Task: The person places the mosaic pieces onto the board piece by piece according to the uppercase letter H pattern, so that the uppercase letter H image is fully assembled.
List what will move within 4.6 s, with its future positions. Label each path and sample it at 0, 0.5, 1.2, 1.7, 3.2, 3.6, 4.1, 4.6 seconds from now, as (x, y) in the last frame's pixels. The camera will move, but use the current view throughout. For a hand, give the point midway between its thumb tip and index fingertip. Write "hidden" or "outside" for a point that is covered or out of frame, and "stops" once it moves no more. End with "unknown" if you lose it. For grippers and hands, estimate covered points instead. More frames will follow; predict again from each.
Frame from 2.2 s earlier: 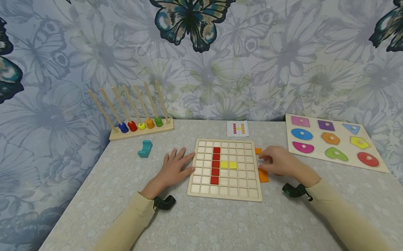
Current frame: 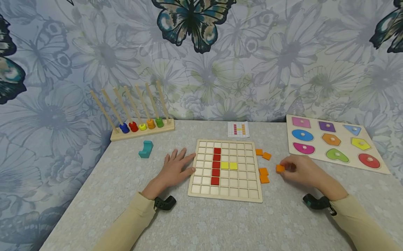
orange square mosaic tile: (280, 169) (274, 161) (254, 153) (245, 151) (241, 152) stops
right hand: (275, 171) (269, 163) (249, 155) (240, 153) (236, 152) (237, 153) (238, 152) (250, 151)

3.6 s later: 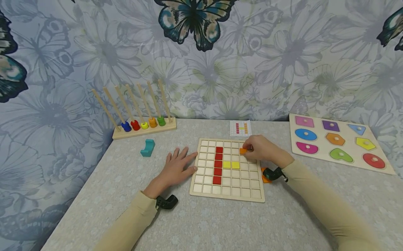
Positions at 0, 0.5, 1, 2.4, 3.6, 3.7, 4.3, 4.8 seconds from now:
orange square mosaic tile: hidden hidden hidden (269, 155) (263, 152) (260, 152) (252, 152) (248, 154)
right hand: (239, 152) (240, 151) (252, 150) (265, 156) (257, 154) (255, 154) (246, 154) (242, 155)

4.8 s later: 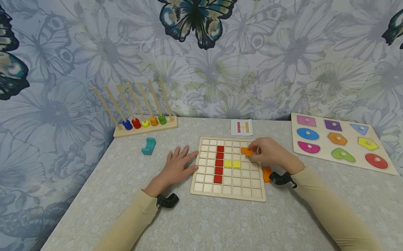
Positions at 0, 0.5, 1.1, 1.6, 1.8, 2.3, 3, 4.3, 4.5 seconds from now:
right hand: (243, 154) (242, 154) (241, 156) (240, 157) (240, 157) (240, 158) (245, 153) (256, 151) (257, 152)

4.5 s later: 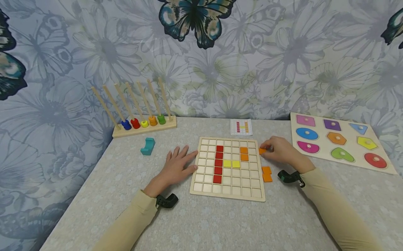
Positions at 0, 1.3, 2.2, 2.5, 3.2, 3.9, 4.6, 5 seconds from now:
orange square mosaic tile: (263, 151) (264, 151) (258, 156) (256, 158) (251, 160) (247, 163) stops
right hand: (256, 152) (257, 154) (251, 159) (249, 160) (243, 161) (240, 165) stops

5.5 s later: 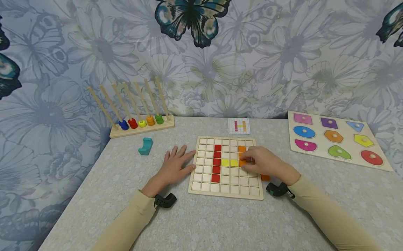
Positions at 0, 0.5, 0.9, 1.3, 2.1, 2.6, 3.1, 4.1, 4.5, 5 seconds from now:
orange square mosaic tile: (264, 170) (264, 170) (264, 170) (264, 170) (264, 169) (267, 166) (266, 166) (267, 165) stops
right hand: (236, 164) (236, 164) (242, 161) (253, 164) (260, 169) (263, 167) stops

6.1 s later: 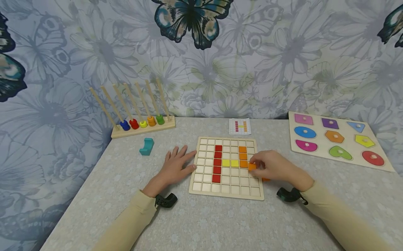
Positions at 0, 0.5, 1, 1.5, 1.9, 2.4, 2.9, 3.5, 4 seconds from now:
orange square mosaic tile: (252, 167) (247, 170) (246, 172) stops
right hand: (246, 169) (241, 172) (239, 174) (239, 174) (239, 175) (239, 175) (247, 171) (258, 176) (259, 178)

